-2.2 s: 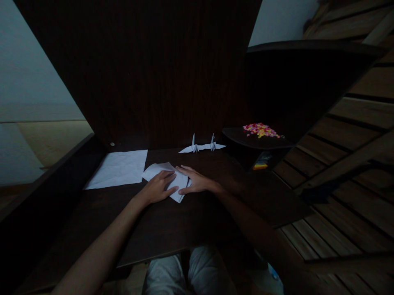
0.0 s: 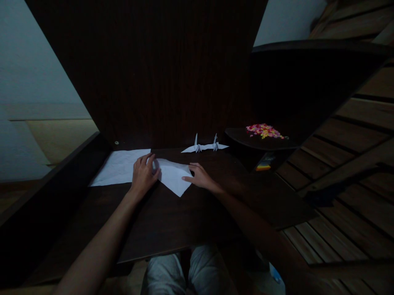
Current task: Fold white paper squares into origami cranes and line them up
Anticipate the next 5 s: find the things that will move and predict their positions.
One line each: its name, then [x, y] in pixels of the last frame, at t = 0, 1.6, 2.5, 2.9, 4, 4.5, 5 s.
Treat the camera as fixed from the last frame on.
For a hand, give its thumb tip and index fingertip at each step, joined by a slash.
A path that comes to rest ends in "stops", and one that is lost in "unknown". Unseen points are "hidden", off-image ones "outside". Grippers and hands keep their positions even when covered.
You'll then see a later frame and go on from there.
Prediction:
left hand: [158, 168]/[156, 155] [177, 188]/[177, 168] [174, 186]/[173, 181] [171, 181]/[168, 185] [164, 167]/[164, 174] [173, 182]/[177, 173] [176, 185]/[176, 175]
right hand: [182, 179]/[181, 170] [184, 178]/[183, 173] [182, 179]/[184, 173] [183, 178]/[185, 173] [188, 181]/[176, 173] [181, 194]/[175, 174] [178, 191]/[174, 173]

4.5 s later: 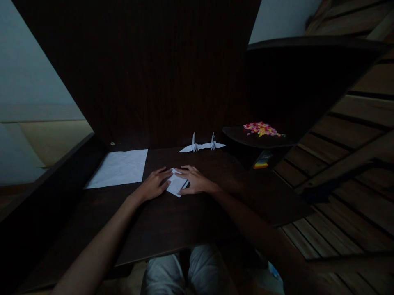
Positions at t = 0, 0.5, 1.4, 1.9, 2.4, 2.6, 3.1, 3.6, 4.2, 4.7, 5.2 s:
left hand: [171, 182]/[174, 173] [173, 185]/[174, 175] [168, 178]/[168, 169] [173, 186]/[171, 171] [170, 182]/[173, 172] [167, 181]/[175, 176] [175, 184]/[177, 176] [175, 184]/[177, 176] [176, 186]/[179, 173] [173, 187]/[176, 169] [176, 184]/[178, 174]
right hand: [179, 194]/[172, 175] [176, 191]/[172, 173] [180, 178]/[181, 167] [179, 184]/[180, 167] [179, 185]/[179, 176] [180, 183]/[180, 178] [188, 176]/[179, 173] [187, 172]/[180, 168] [181, 171]/[179, 167] [181, 175]/[179, 172] [180, 173]/[179, 172]

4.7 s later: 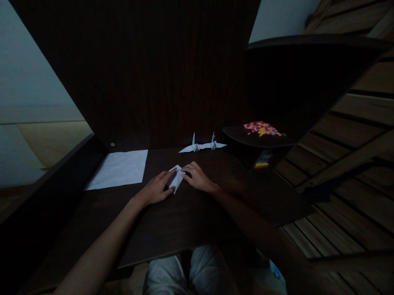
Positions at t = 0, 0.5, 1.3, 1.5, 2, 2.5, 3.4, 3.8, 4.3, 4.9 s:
left hand: [174, 187]/[177, 169] [177, 184]/[179, 174] [176, 186]/[179, 177] [176, 188]/[179, 177] [175, 187]/[171, 167] [166, 176]/[164, 165] [168, 177]/[170, 167] [175, 183]/[175, 178] [178, 190]/[177, 176] [177, 189]/[179, 176]
right hand: [181, 175]/[179, 172] [181, 173]/[180, 173] [186, 177]/[181, 176] [183, 178]/[180, 178] [180, 179]/[177, 178] [179, 180]/[177, 178] [181, 181]/[173, 178] [180, 180]/[176, 176] [182, 177]/[181, 173] [184, 171]/[184, 166]

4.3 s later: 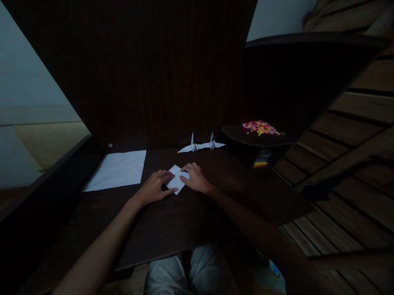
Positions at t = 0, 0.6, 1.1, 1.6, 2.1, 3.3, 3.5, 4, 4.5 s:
white origami paper, partly folded: [177, 179] [179, 179] [173, 175] [172, 171] [172, 170] [176, 180] [176, 181] stops
left hand: [176, 190]/[176, 177] [176, 189]/[178, 176] [179, 187]/[177, 169] [173, 182]/[174, 166] [169, 173]/[168, 165] [172, 178]/[175, 173] [174, 177]/[176, 174] [173, 175]/[175, 172] [175, 179]/[177, 174]
right hand: [181, 177]/[180, 173] [183, 171]/[183, 166] [186, 165]/[182, 164] [181, 173]/[176, 169] [183, 169]/[180, 163] [178, 174]/[180, 173] stops

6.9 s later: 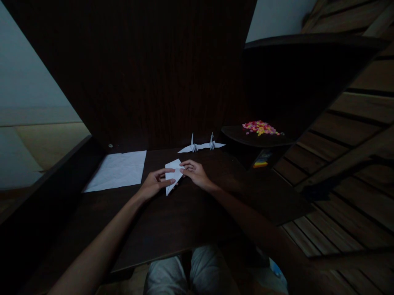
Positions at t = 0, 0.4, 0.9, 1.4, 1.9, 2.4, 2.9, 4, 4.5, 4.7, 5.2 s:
left hand: [176, 181]/[175, 171] [176, 184]/[177, 174] [177, 193]/[179, 180] [174, 192]/[180, 177] [175, 176]/[176, 172] [173, 175]/[171, 166] [171, 175]/[174, 170] [176, 182]/[174, 170] [176, 180]/[172, 169] stops
right hand: [179, 170]/[180, 167] [181, 169]/[182, 167] [184, 166]/[185, 164] [185, 164]/[187, 163] [182, 168]/[183, 164] [177, 175]/[178, 167] [178, 174]/[176, 170] [177, 177]/[177, 169] [179, 171]/[177, 169] stops

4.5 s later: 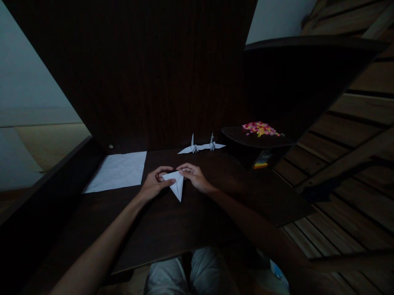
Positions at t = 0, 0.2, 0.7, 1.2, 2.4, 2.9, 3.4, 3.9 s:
left hand: [176, 181]/[173, 170] [177, 183]/[173, 170] [176, 181]/[171, 170] [171, 171]/[172, 172] [174, 175]/[173, 172] [171, 173]/[171, 170] [165, 177]/[171, 168] [171, 174]/[168, 161]

